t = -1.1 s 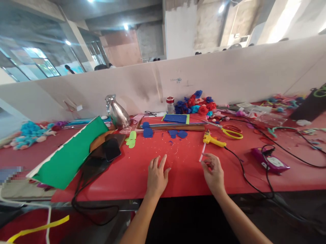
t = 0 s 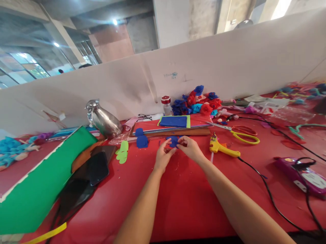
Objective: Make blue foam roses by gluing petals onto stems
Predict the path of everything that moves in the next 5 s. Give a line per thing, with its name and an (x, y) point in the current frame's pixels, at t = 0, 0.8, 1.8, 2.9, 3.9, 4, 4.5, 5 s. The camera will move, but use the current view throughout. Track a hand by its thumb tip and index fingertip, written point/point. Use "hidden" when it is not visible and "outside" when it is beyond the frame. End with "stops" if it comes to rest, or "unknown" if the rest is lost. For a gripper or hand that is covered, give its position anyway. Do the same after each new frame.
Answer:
blue foam petal: (173, 142) (175, 146) (174, 148) (177, 149) (178, 149) (178, 148) (178, 148) (180, 143)
left hand: (175, 148)/(171, 139) (173, 147)/(172, 147) (173, 149)/(174, 145) (78, 182)/(82, 178) (71, 180)/(71, 179) (71, 180)/(70, 180) (68, 182)/(69, 180) (117, 158)/(118, 157)

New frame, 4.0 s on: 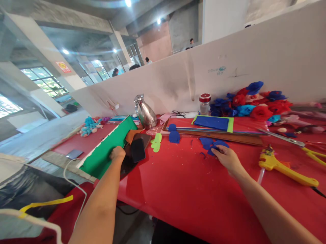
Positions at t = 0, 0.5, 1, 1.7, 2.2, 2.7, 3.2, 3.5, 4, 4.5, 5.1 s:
yellow and red handled scissors: (305, 146) (305, 146) (305, 146) (305, 146) (305, 146) (305, 146) (281, 136) (241, 119) (207, 146) (215, 149) (215, 148)
thin wire stem: hidden hidden hidden (222, 140) (223, 139) (209, 134) (209, 134) (203, 128) (188, 127) (190, 128) (192, 132)
left hand: (121, 153)/(120, 152) (120, 153)/(120, 152) (156, 145)/(156, 144) (219, 153)/(215, 152) (217, 150)/(218, 148) (199, 140)/(202, 138) (199, 140)/(201, 139) (193, 138)/(195, 137) (184, 137)/(186, 135) (187, 138)/(191, 136) (187, 138)/(192, 137)

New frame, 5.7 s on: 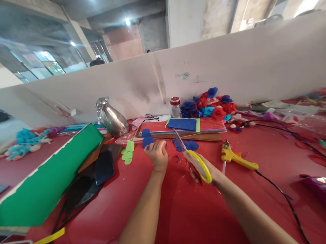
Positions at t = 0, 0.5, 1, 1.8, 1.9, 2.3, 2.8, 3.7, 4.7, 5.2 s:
yellow and red handled scissors: (191, 158) (193, 159) (193, 160) (194, 159) (194, 160) (192, 162) (192, 163) (193, 158) (195, 172) (196, 181)
thin wire stem: (170, 139) (176, 139) (176, 138) (180, 138) (180, 138) (178, 144) (176, 144) (168, 139) (165, 138) (163, 138)
left hand: (162, 145)/(166, 144) (166, 145)/(170, 143) (168, 146)/(170, 142) (168, 146)/(172, 144) (168, 146)/(171, 144) (168, 146)/(171, 146) (167, 146)/(170, 146) (163, 145)/(166, 140) (163, 145)/(167, 140) (159, 142)/(162, 138)

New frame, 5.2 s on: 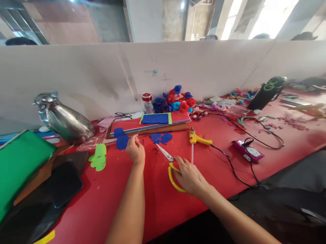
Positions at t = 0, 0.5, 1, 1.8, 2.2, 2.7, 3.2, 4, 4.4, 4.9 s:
yellow and red handled scissors: (174, 165) (173, 153) (175, 149) (177, 151) (203, 145) (204, 142) stops
yellow hot glue gun: (198, 140) (198, 140) (198, 140) (199, 135) (219, 116) (192, 136) (193, 140) stops
thin wire stem: (139, 134) (146, 132) hidden hidden hidden (149, 137) (147, 137) (142, 137) stops
left hand: (135, 139)/(138, 135) (143, 139)/(145, 136) (164, 146)/(167, 147) (166, 155)/(167, 155) (197, 151)/(196, 149) (146, 145)/(148, 141) (144, 143)/(148, 140) (147, 142)/(145, 140) stops
right hand: (176, 169)/(174, 160) (169, 158)/(174, 145) (172, 150)/(172, 142) (205, 138)/(203, 138) (220, 124)/(220, 123) (198, 138)/(193, 137) (179, 139)/(175, 137) (153, 146)/(151, 148) (153, 150)/(152, 151) (150, 153)/(148, 152)

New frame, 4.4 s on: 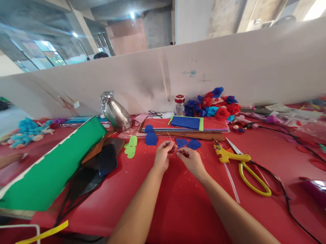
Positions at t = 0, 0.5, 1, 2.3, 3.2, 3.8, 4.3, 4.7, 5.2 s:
thin wire stem: (171, 140) (170, 140) (176, 148) (174, 151) (170, 150) (170, 151) (170, 150) (170, 150) (172, 142)
left hand: (175, 143)/(173, 145) (173, 142)/(171, 143) (173, 141)/(173, 145) (171, 138)/(170, 143) (169, 141)/(167, 144) (170, 141)/(167, 145) (168, 139)/(165, 143) (170, 143)/(166, 145) (175, 145)/(173, 145)
right hand: (178, 153)/(176, 154) (174, 156)/(172, 153) (174, 158)/(174, 156) (173, 154)/(172, 152) (171, 158)/(169, 154) (173, 160)/(169, 156) (173, 157)/(172, 158) (172, 159)/(170, 159) (175, 154)/(174, 155)

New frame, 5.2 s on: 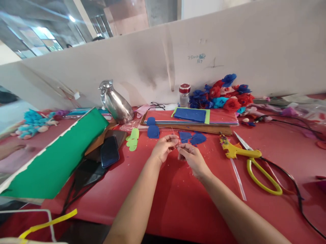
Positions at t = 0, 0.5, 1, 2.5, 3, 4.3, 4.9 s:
thin wire stem: (175, 136) (175, 145) (184, 139) (204, 142) (200, 141) (200, 145) (203, 141)
left hand: (179, 139)/(176, 138) (175, 142)/(172, 139) (182, 141)/(175, 141) (177, 145)/(178, 141) (171, 142)/(172, 144) outside (192, 141)/(192, 137)
right hand: (178, 148)/(177, 150) (177, 154)/(176, 155) (188, 139)/(187, 138) (202, 141)/(204, 145) (197, 142)/(199, 144) (196, 142)/(199, 146) (201, 141)/(202, 144)

